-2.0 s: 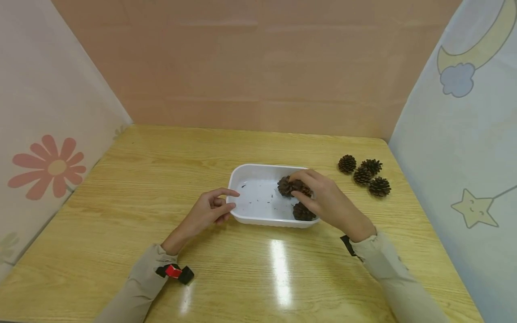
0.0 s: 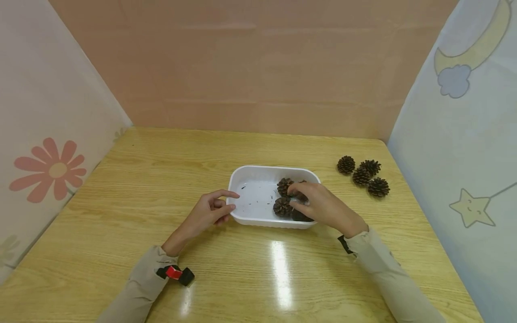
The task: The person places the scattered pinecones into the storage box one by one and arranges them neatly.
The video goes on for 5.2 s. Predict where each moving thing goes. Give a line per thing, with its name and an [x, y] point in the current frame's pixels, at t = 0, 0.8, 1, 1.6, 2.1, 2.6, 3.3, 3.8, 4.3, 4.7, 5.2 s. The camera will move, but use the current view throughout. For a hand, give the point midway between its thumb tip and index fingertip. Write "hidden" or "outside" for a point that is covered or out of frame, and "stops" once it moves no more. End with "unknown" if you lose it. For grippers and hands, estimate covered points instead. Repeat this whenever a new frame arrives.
brown pinecone: [346, 165] [346, 165] [346, 165] [346, 165] [345, 166] [346, 170] [346, 170] [345, 167] [340, 164] [335, 164] [319, 167]
right hand: [293, 200] [325, 178] [334, 175] [352, 168] [349, 167] [351, 170] [352, 165] [351, 161] [347, 158] [341, 158] [326, 163]

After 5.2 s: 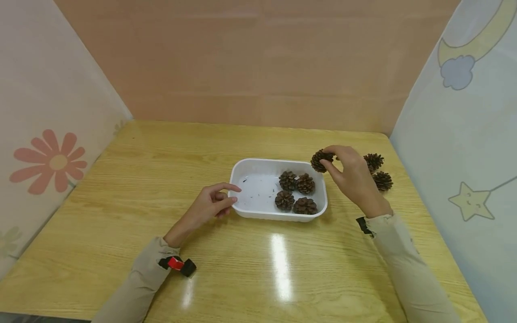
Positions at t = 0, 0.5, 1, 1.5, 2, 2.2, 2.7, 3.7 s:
brown pinecone: [322, 161] [301, 165] [291, 160] [276, 162] [270, 167] [269, 169] [268, 175] [271, 179]
right hand: [328, 157] [307, 164] [296, 159] [280, 162] [272, 165] [271, 167] [270, 173] [277, 173]

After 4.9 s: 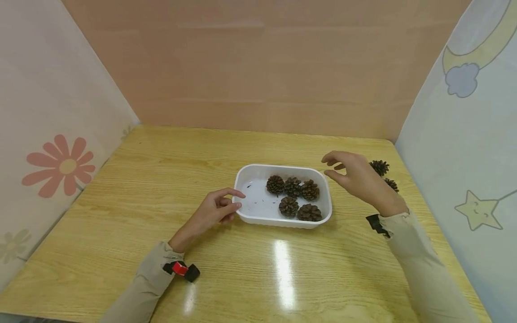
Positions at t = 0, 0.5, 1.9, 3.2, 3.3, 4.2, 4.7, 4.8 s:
brown pinecone: [392, 186] [392, 186] [387, 186] [370, 172] [364, 173] [325, 176] [304, 174] [300, 174]
right hand: [329, 169] [365, 163] [394, 186] [371, 169] [365, 168] [323, 172] [301, 174] [297, 174]

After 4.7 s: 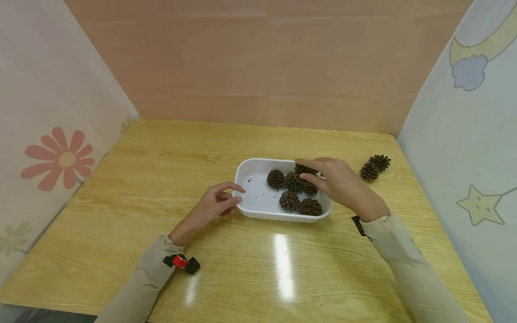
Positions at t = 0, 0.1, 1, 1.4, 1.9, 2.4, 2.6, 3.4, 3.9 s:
brown pinecone: [305, 169] [302, 168] [271, 164] [261, 167] [254, 172] [252, 175] stops
right hand: [302, 169] [298, 168] [269, 163] [261, 165] [254, 174] [255, 176] [258, 178] [275, 166] [295, 166]

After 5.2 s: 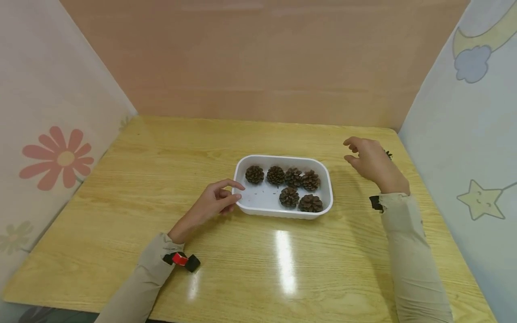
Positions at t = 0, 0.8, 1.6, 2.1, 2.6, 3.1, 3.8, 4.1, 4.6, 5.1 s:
brown pinecone: hidden [367, 162] [364, 164] [356, 161] [348, 157] [336, 153] [318, 155] [310, 158] [293, 167] [280, 180]
right hand: [351, 151] [368, 159] [366, 160] [358, 158] [350, 155] [338, 150] [320, 154] [312, 157] [294, 169] [279, 181]

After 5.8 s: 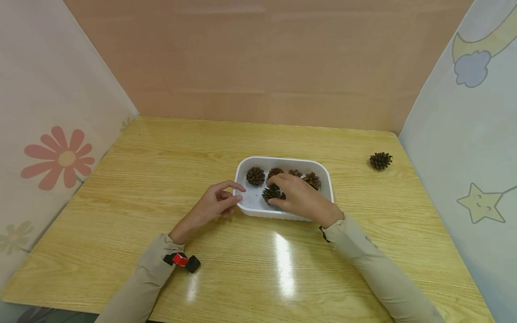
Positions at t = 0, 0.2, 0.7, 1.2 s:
right hand: [271, 195] [271, 195] [273, 195] [280, 188]

